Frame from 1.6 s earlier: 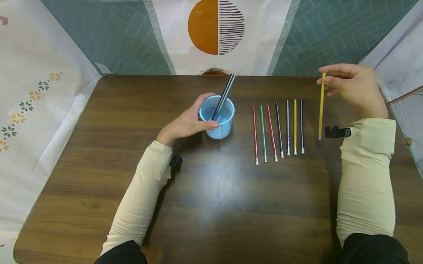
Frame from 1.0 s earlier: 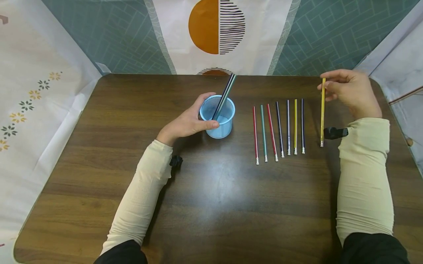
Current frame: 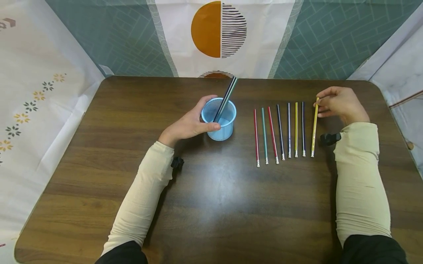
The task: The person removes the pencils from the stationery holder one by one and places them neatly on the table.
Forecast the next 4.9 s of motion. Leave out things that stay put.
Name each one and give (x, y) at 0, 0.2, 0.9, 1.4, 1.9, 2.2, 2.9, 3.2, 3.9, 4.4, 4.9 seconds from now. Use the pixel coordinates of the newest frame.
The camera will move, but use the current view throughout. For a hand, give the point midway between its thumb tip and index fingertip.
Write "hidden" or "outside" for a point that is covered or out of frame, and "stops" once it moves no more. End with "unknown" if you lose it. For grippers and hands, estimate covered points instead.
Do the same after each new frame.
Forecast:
teal green pencil: (227, 100) (227, 100) (227, 100) (227, 100) (227, 100) (227, 100) (227, 100) (232, 110) (242, 106) (261, 93) (269, 88)
right hand: (316, 98) (314, 102) (313, 106) (312, 106) (311, 102) (298, 89) (241, 93) (245, 95) (261, 85) (289, 68) (300, 64)

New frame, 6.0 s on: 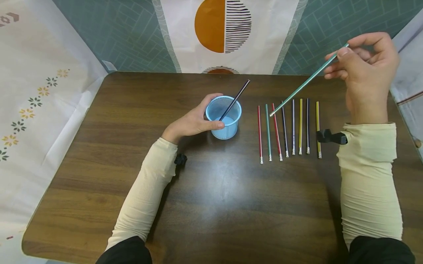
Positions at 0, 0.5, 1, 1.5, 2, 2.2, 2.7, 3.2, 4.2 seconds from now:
teal green pencil: (309, 80) (324, 87) (325, 89) (332, 91) (345, 97) (348, 100) (344, 103) (341, 110) (332, 124)
right hand: (345, 45) (344, 45) (337, 52) (343, 54) (354, 59) (354, 64) (354, 71) (346, 80) (331, 97)

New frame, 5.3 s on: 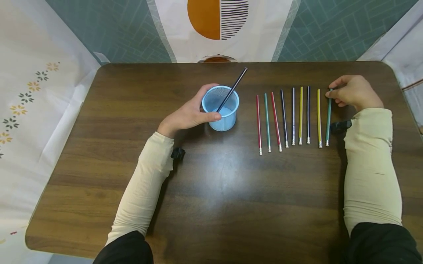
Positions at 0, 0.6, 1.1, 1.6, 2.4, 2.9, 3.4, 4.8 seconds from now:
dark navy pencil: (231, 91) (231, 91) (231, 91) (240, 94) (297, 65) (343, 69) (361, 64) (357, 94)
right hand: (328, 90) (320, 64) (248, 77) (255, 77) (329, 34) (382, 13) (388, 16) (370, 60)

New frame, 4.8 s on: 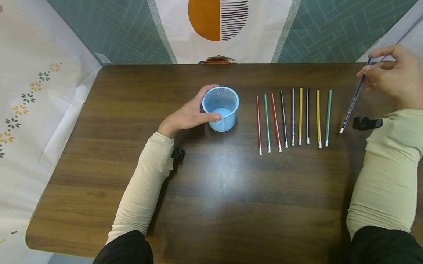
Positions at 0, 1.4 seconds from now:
dark navy pencil: (356, 95) (339, 121)
right hand: (369, 61) (339, 93)

